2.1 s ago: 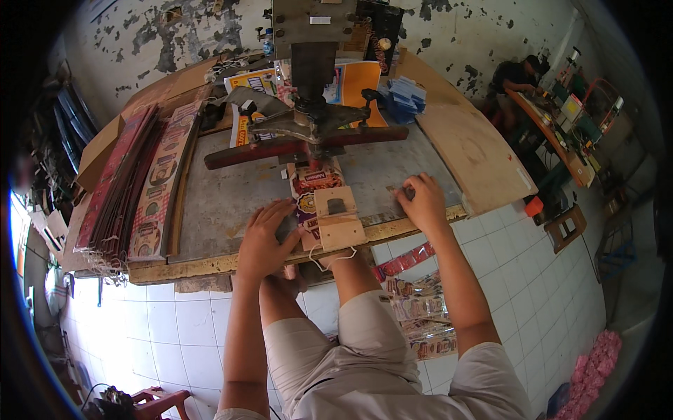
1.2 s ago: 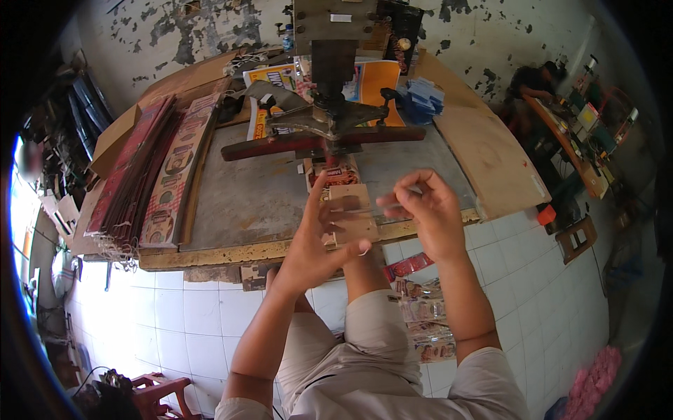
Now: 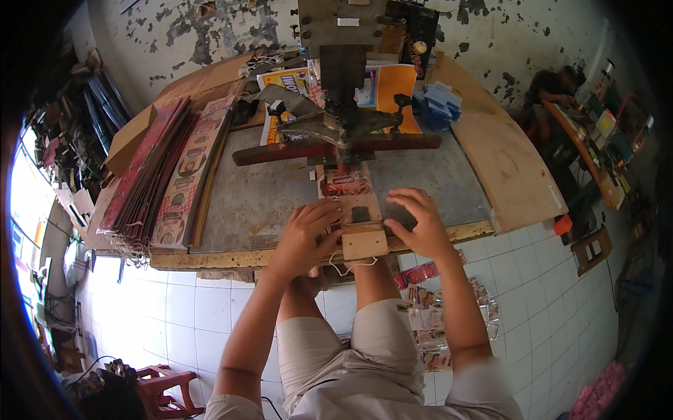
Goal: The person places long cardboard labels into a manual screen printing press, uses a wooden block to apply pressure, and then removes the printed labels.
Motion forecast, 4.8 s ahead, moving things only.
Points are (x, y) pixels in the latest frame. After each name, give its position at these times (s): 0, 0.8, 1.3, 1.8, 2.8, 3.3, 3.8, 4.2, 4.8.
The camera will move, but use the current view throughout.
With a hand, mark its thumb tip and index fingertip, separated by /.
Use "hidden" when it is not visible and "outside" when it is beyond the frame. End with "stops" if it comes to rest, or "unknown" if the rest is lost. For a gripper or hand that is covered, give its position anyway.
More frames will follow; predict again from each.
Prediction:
wooden block jig: (363, 227) (360, 226) (361, 226) (362, 227) (359, 238) (349, 198) (344, 190) stops
left hand: (337, 234)/(340, 210) (336, 228)/(335, 216) (337, 227)/(334, 218) (334, 229)/(337, 215) (331, 241)/(325, 209) (333, 243)/(326, 211) stops
right hand: (389, 223)/(391, 199) (380, 226)/(372, 208) (381, 224)/(376, 206) (383, 225)/(379, 207) (373, 277)/(371, 252) (361, 232)/(358, 211) (353, 208)/(349, 190) (353, 206)/(352, 188) (348, 209)/(373, 196)

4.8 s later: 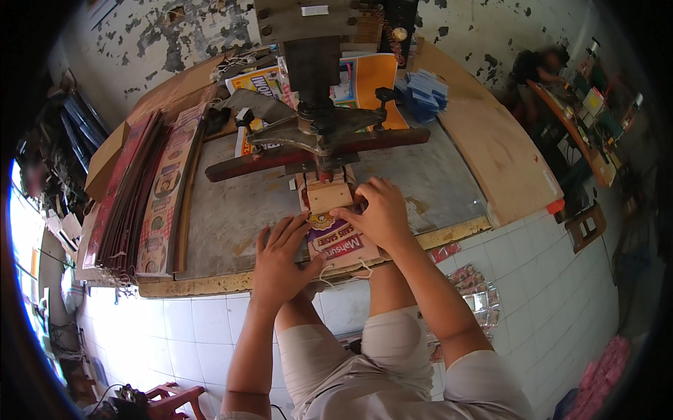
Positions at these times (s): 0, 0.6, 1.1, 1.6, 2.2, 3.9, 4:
wooden block jig: (329, 194) (326, 194) (325, 194) (327, 194) (326, 193) (338, 203) (341, 209)
right hand: (334, 216)/(360, 199) (329, 218)/(352, 182) (330, 219)/(351, 183) (329, 218)/(352, 179) (333, 214)/(354, 174) (354, 228)/(354, 200) (356, 235)/(356, 206)

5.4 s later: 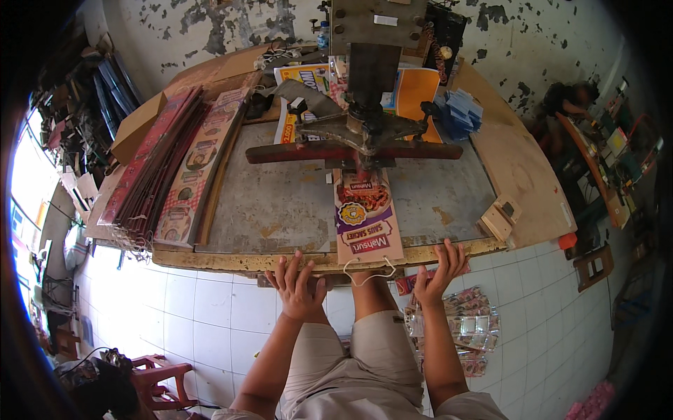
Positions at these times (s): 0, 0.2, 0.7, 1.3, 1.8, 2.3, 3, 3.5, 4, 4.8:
long printed cardboard label: (363, 189) (363, 189) (363, 189) (358, 187) (372, 183) (490, 284) hidden hidden hidden hidden
stack of long printed cardboard labels: (199, 163) (199, 163) (199, 163) (199, 163) (199, 163) (199, 163) (199, 163) (198, 167) (199, 156) (118, 263)
white cigarette: hidden hidden hidden hidden hidden hidden (516, 323) (434, 310) (439, 314) hidden
left hand: (320, 278)/(308, 262) (320, 279)/(309, 262) (322, 279)/(312, 262) (326, 274)/(318, 255) (328, 274)/(320, 254) (322, 274)/(313, 257) (211, 239)/(195, 224) (194, 247)/(177, 232) (184, 231)/(175, 211) (46, 315)/(68, 326)
right hand: (421, 266)/(439, 247) (422, 266)/(439, 246) (381, 271)/(397, 244) (362, 267)/(372, 231) (399, 265)/(394, 238) (607, 341)/(614, 320) (520, 331)/(520, 329) (436, 309)/(439, 306) (429, 311)/(434, 306) (215, 335)/(198, 291)

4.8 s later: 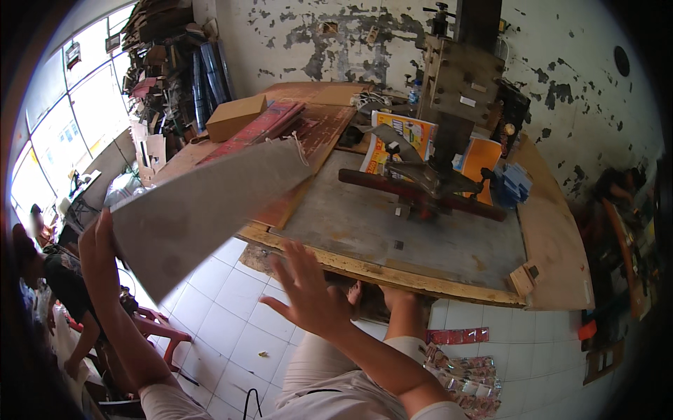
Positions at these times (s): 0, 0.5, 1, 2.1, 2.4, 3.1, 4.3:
stack of long printed cardboard labels: (210, 205) (143, 141) (282, 189) (275, 189) stops
long printed cardboard label: hidden hidden hidden (273, 184) (275, 178) (297, 246) (410, 290)
left hand: (100, 208)/(116, 232) (111, 237)/(115, 202) (234, 270)/(239, 275) (247, 266)/(245, 245) (236, 243)/(240, 230) (327, 387)/(334, 376) (395, 260)/(396, 231)
right hand: (259, 301)/(268, 256) (201, 198)/(202, 164) (303, 129)/(305, 130) (357, 350)/(355, 340) (357, 349)/(355, 339) (314, 300)/(318, 276) (417, 354)/(438, 320)

